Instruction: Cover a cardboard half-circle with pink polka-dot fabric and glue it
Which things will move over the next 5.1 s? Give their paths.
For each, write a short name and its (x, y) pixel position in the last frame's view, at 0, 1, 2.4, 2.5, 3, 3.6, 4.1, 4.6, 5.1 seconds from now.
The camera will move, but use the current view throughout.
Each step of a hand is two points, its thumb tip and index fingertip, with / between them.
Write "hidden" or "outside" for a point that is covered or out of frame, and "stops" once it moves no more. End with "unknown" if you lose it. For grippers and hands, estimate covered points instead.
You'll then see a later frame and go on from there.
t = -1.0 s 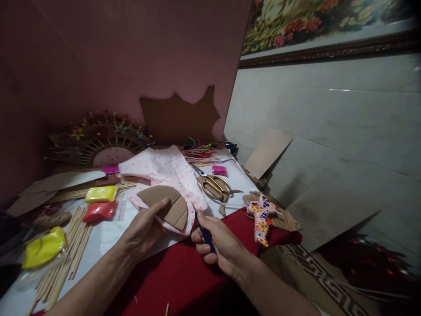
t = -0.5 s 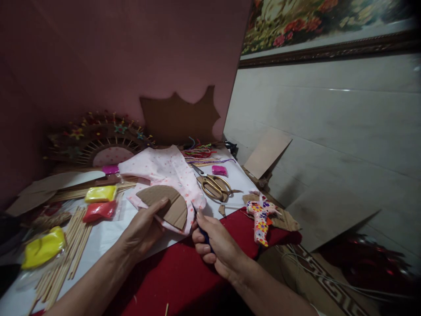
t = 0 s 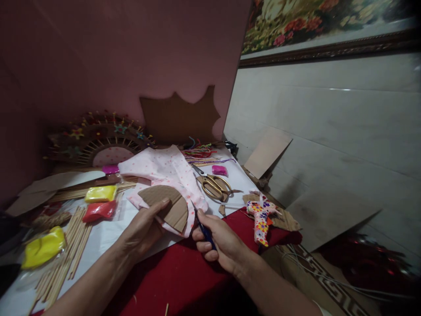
dark blue thread snips: (205, 230) (205, 227) (205, 225) (205, 226) (207, 227) (207, 225) (208, 226) (207, 220) (206, 221)

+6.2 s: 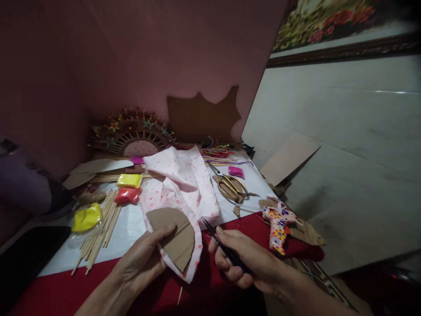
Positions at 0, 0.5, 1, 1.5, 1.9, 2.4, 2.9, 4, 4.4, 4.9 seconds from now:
cardboard half-circle: (174, 234) (171, 237) (172, 238) (171, 238) (170, 240) (169, 242) (169, 244) (169, 245) (168, 246) (169, 249)
dark blue thread snips: (224, 248) (214, 252) (211, 246) (208, 243) (208, 240) (209, 241) (206, 239) (205, 235) (203, 233) (203, 231)
left hand: (177, 229)/(180, 220) (174, 233)/(176, 222) (176, 233)/(178, 220) (175, 233)/(176, 219) (177, 234)/(177, 220) (177, 235)/(178, 222) (177, 234)/(179, 225) (173, 237)/(180, 227) (174, 236)/(181, 227) (175, 240)/(180, 232)
right hand: (216, 226)/(212, 247) (206, 229)/(207, 256) (201, 225)/(204, 242) (199, 224)/(201, 241) (199, 222)/(201, 240) (198, 223)/(201, 240) (195, 222)/(200, 238) (195, 221)/(199, 235) (194, 217)/(198, 234) (193, 217)/(197, 234)

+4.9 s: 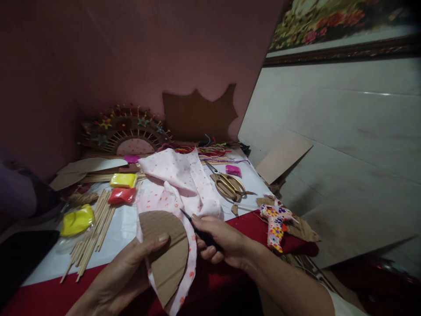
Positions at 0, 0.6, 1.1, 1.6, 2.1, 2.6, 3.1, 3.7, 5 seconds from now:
cardboard half-circle: (166, 251) (167, 254) (167, 255) (168, 259) (169, 253) (176, 235) (182, 233) (191, 244) (191, 238)
dark blue thread snips: (201, 232) (202, 231) (199, 227) (199, 227) (211, 227) (206, 229) (215, 226) (223, 236) (226, 231)
left hand: (172, 242)/(178, 233) (175, 240)/(181, 228) (176, 242)/(181, 227) (175, 247)/(184, 233) (177, 242)/(179, 234) (181, 228)/(183, 219) (185, 225)/(188, 218) (181, 228)/(183, 219) (183, 230)/(181, 211)
right hand: (191, 217)/(196, 234) (190, 216)/(197, 232) (189, 213)/(198, 233) (189, 215)/(199, 232) (201, 225)/(204, 240) (190, 242)/(197, 239) (198, 248)/(203, 247) (205, 259)/(216, 270) (212, 254)/(218, 253)

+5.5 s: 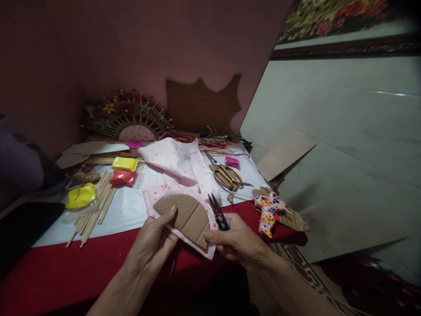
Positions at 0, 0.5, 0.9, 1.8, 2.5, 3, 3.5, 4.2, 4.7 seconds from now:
cardboard half-circle: (186, 217) (185, 216) (185, 216) (185, 213) (185, 217) (186, 220) (174, 236) (127, 292) (110, 297)
pink polka-dot fabric: (179, 178) (179, 178) (178, 179) (178, 179) (179, 180) (177, 181) (176, 183) (166, 202) (160, 200)
dark blue thread snips: (218, 213) (218, 212) (216, 215) (220, 219) (221, 218) (222, 225) (225, 234) (180, 252) (162, 254)
left hand: (178, 210)/(178, 194) (177, 209)/(175, 193) (177, 210)/(175, 195) (176, 208)/(174, 193) (179, 212)/(176, 199) (177, 211)/(177, 203) (166, 220)/(165, 208) (133, 258)/(143, 241) (121, 262)/(135, 251)
right hand: (204, 236)/(209, 233) (204, 232)/(211, 232) (204, 233)/(211, 237) (203, 250)/(206, 243) (202, 236)/(206, 246) (201, 241)/(204, 249) (219, 221)/(210, 239) (171, 229)/(167, 270) (150, 228)/(162, 273)

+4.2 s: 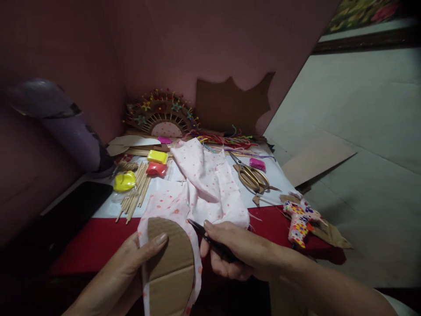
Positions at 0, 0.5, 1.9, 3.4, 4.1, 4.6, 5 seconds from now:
cardboard half-circle: (170, 266) (158, 267) (165, 258) (168, 262) (169, 263) (170, 262) (172, 266)
pink polka-dot fabric: (199, 193) (196, 191) (204, 185) stops
dark blue thread snips: (212, 241) (198, 240) (208, 231) (210, 233) (212, 234) (212, 232) (211, 231)
left hand: (175, 238)/(178, 225) (166, 239)/(174, 233) (174, 232)/(183, 217) (177, 238)/(188, 224) (183, 241)/(192, 231) (183, 240)/(190, 229) (185, 242)/(189, 230)
right hand: (204, 218)/(200, 255) (187, 214)/(198, 257) (202, 213)/(207, 242) (202, 215)/(207, 242) (203, 213)/(206, 241) (206, 215)/(209, 242) (204, 212)/(209, 238)

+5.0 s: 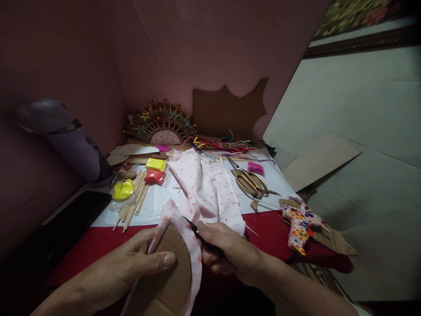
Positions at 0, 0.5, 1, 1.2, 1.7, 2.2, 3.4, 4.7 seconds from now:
cardboard half-circle: (164, 276) (156, 278) (144, 287) (137, 291) (129, 301) (132, 297) (188, 237) (168, 263)
pink polka-dot fabric: (201, 193) (201, 193) (199, 194) (197, 195) (196, 198) (198, 196) (215, 179) (210, 188)
dark blue thread snips: (204, 240) (201, 237) (189, 240) (188, 242) (177, 242) (184, 241) (235, 205) (220, 213)
left hand: (177, 251)/(184, 238) (170, 254)/(174, 234) (158, 266)/(163, 230) (153, 270)/(161, 232) (150, 280)/(168, 242) (153, 277)/(171, 240) (215, 229)/(226, 208) (196, 253)/(218, 223)
right hand: (197, 220)/(202, 247) (196, 222)/(202, 250) (186, 226)/(191, 257) (183, 226)/(189, 258) (176, 236)/(186, 258) (184, 231)/(187, 259) (240, 199)/(238, 222) (224, 217)/(226, 227)

